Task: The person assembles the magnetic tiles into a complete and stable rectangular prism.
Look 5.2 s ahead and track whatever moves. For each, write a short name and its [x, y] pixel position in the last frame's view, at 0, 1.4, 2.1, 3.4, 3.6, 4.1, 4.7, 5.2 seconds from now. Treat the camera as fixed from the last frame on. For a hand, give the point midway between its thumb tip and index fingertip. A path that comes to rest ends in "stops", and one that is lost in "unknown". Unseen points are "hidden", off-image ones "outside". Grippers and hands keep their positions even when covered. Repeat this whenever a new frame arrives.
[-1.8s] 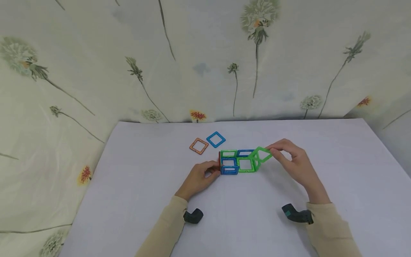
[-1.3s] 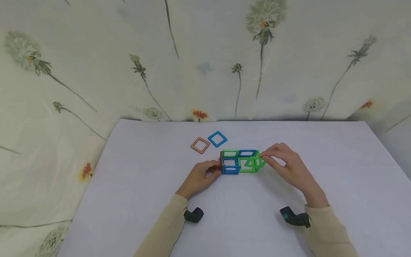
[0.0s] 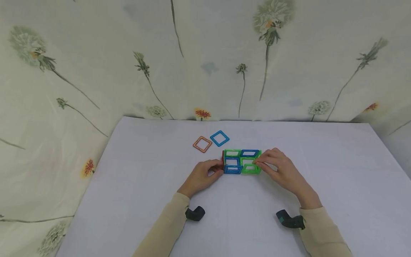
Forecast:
left hand: [231, 168] [231, 168] [231, 167] [231, 167] [230, 166] [222, 156] [214, 143] [212, 143]

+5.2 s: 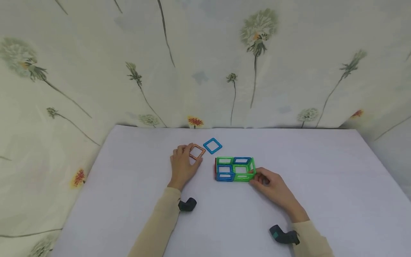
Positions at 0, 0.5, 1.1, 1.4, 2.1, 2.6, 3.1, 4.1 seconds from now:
orange square magnetic tile: [196, 151] [195, 150] [198, 146] [202, 145] [215, 149] [224, 152] [230, 157] [241, 160]
left hand: [205, 150] [205, 149] [208, 148] [210, 148] [221, 153] [229, 158] [236, 162] [245, 166]

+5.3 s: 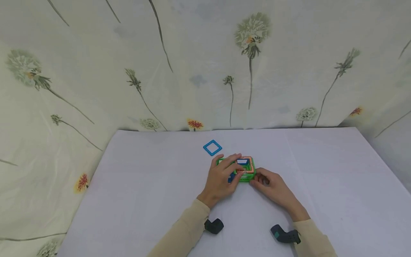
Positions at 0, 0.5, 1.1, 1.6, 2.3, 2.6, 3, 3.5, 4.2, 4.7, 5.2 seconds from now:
left hand: [249, 169] [250, 170] [250, 170] [249, 169] [249, 169] [249, 167] [248, 163] [237, 155] [214, 150] [218, 150] [218, 153]

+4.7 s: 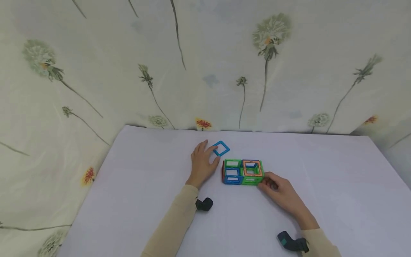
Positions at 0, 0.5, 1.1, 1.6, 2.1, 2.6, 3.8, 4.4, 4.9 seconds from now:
light blue square magnetic tile: [221, 148] [219, 150] [217, 151] [217, 153] [218, 153] [217, 150] [225, 152] [230, 160] [233, 163]
left hand: [226, 151] [226, 154] [224, 155] [224, 156] [225, 156] [225, 155] [229, 154] [235, 161] [237, 164]

